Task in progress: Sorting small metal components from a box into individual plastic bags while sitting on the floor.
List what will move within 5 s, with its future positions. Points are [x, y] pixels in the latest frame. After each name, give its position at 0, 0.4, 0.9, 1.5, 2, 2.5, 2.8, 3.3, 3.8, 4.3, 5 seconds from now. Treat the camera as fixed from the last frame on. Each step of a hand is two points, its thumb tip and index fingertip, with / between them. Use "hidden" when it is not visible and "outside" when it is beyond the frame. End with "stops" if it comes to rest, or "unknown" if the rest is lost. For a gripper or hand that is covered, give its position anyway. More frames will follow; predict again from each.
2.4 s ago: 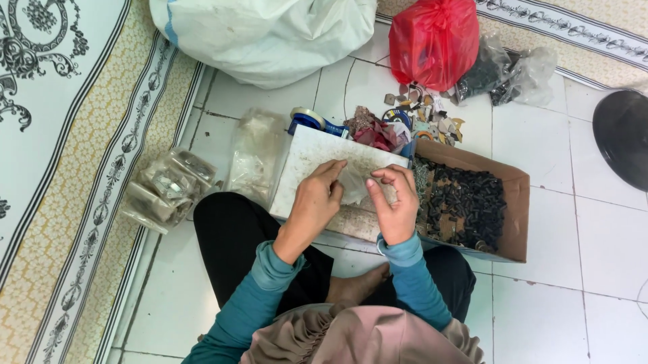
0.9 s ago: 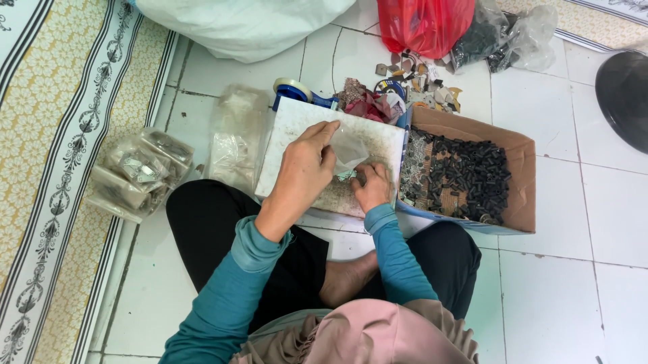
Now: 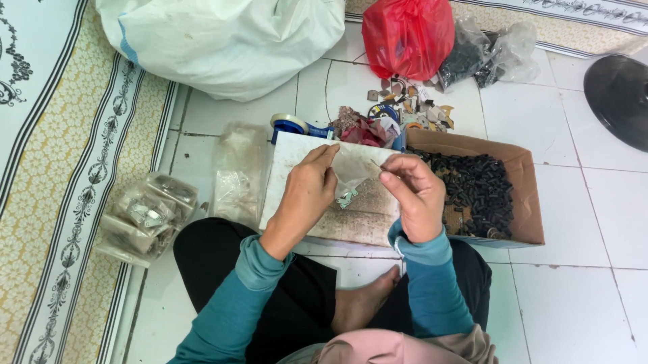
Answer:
clear plastic bag: [352, 169] [350, 154] [350, 160] [355, 169] [349, 156] [352, 164] [344, 173] [345, 156] [340, 167] [349, 175] [353, 149]
small silver metal piece: hidden hidden hidden hidden hidden hidden [370, 174] [383, 150] hidden hidden hidden
small silver metal piece: hidden hidden hidden hidden hidden hidden hidden hidden hidden [366, 191] [382, 152]
left hand: [329, 170]/[338, 145] [325, 160]/[340, 123] [328, 164]/[340, 131] [335, 171]/[346, 143] [323, 159]/[335, 124] [331, 169]/[342, 136] [325, 169]/[332, 142] [324, 154]/[333, 123] [322, 162]/[328, 136] [331, 169]/[340, 142] [328, 147]/[337, 109]
right hand: [379, 175]/[385, 168] [371, 162]/[372, 155] [359, 189]/[360, 180] [403, 164]/[404, 159] [362, 170]/[365, 162] [354, 187]/[359, 186] [371, 176]/[375, 173] [380, 155]/[382, 147] [353, 196]/[358, 186] [364, 193]/[370, 190] [378, 157]/[382, 151]

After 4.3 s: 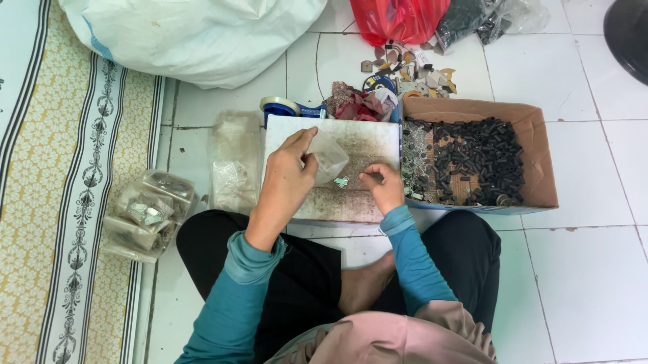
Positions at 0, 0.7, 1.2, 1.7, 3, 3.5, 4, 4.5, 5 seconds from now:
clear plastic bag: [329, 160] [324, 132] [318, 136] [333, 141] [328, 144] [318, 153] [325, 155] [335, 136] [327, 187]
small silver metal piece: [361, 174] [368, 132] hidden hidden hidden hidden hidden hidden hidden
small silver metal piece: hidden hidden hidden [340, 180] [368, 129] [330, 149] hidden hidden hidden
left hand: [309, 156]/[316, 127] [297, 133]/[300, 91] [295, 139]/[301, 98] [307, 143]/[310, 113] [306, 143]/[313, 115] [302, 139]/[310, 115] [288, 155]/[291, 137] [278, 190]/[283, 175] [293, 181]/[297, 169]
right hand: [360, 177]/[366, 173] [364, 138]/[368, 131] [341, 182]/[343, 179] [364, 135]/[364, 126] [376, 128]/[380, 122] [320, 153]/[325, 149] [348, 147]/[349, 127] [349, 105]/[352, 98] [340, 232]/[338, 227]

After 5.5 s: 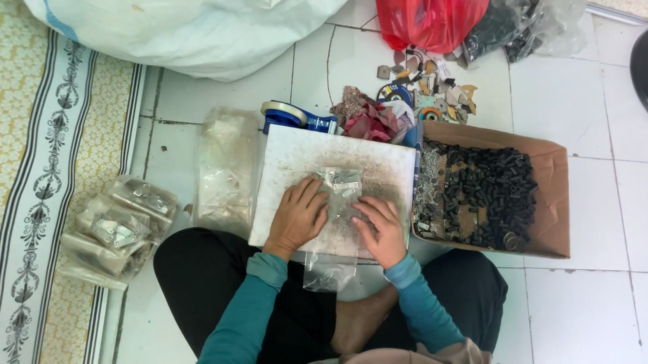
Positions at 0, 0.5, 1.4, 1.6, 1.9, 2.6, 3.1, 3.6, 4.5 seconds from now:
clear plastic bag: [336, 217] [337, 219] [336, 213] [335, 213] [335, 213] [336, 214] [335, 216] [332, 214] [330, 205]
right hand: [354, 217]/[352, 204] [341, 209]/[345, 202] [340, 210]/[346, 192] [341, 208]/[344, 199] [339, 207]/[340, 194] [339, 207]/[341, 191] [335, 208]/[341, 189] [324, 205]/[328, 188] [332, 194]/[344, 176]

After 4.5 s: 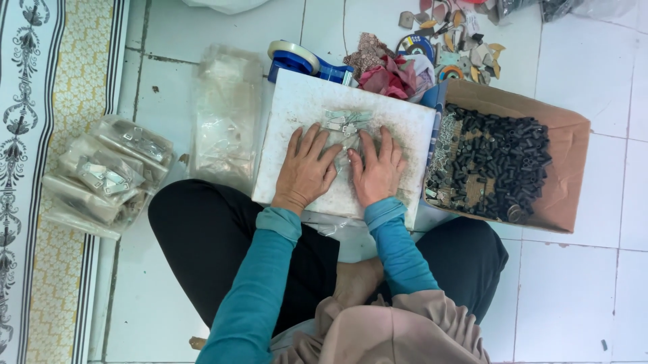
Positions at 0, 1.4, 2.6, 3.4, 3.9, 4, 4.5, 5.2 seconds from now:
clear plastic bag: [343, 162] [353, 168] [350, 147] [352, 145] [355, 144] [355, 144] [353, 139] [354, 136]
left hand: [331, 157]/[340, 144] [334, 217]/[346, 205] [359, 193]/[355, 155] [351, 188]/[354, 152] [341, 182]/[352, 172] [347, 184]/[352, 169] [346, 169]/[342, 164] [343, 149]/[343, 137]
right hand: [346, 150]/[360, 131] [368, 216]/[362, 208] [358, 164]/[362, 151] [361, 160]/[360, 145] [351, 181]/[363, 164] [348, 190]/[363, 167] [362, 169]/[365, 167] [362, 150]/[366, 149]

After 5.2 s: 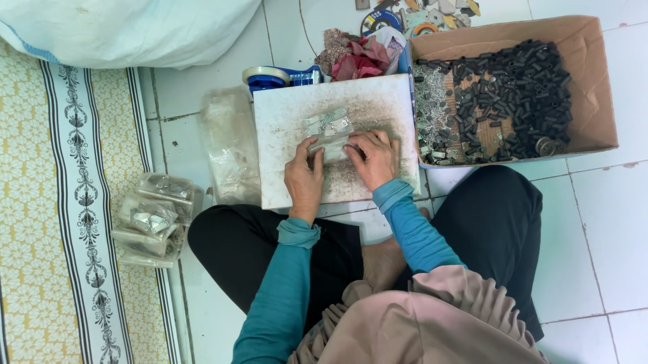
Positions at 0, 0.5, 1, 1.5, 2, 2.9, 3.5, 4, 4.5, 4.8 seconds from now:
left hand: [321, 150]/[317, 139] [313, 146]/[317, 137] [315, 145]/[322, 141] [330, 155]/[332, 142] [333, 156]/[331, 145] [327, 148]/[325, 144] [317, 130]/[314, 133] [318, 125]/[310, 129] [317, 125]/[316, 119] [324, 129]/[328, 123]
right hand: [345, 145]/[349, 144] [346, 145]/[349, 134] [346, 143]/[344, 138] [346, 142]/[344, 138] [338, 155]/[340, 143] [342, 142]/[345, 138] [343, 122]/[346, 125] [339, 119]/[350, 124] stops

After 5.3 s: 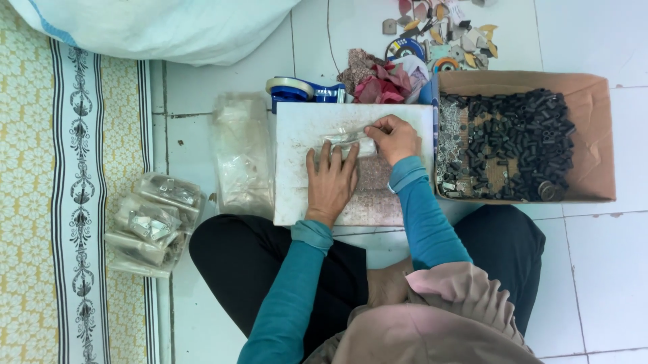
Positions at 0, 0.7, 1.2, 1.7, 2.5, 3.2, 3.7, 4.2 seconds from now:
clear plastic bag: [349, 144] [350, 145] [353, 146] [355, 144] [356, 144] [354, 142] [357, 142] [368, 151]
strip of clear tape: hidden hidden hidden [350, 92] [363, 131] [360, 141] hidden hidden
right hand: [368, 130]/[375, 131] [336, 93]/[336, 93] [338, 90]/[343, 92] [353, 95]/[354, 96] [376, 127]/[375, 122] [363, 141]/[372, 124] [375, 120]/[388, 113] [378, 151]/[383, 128]

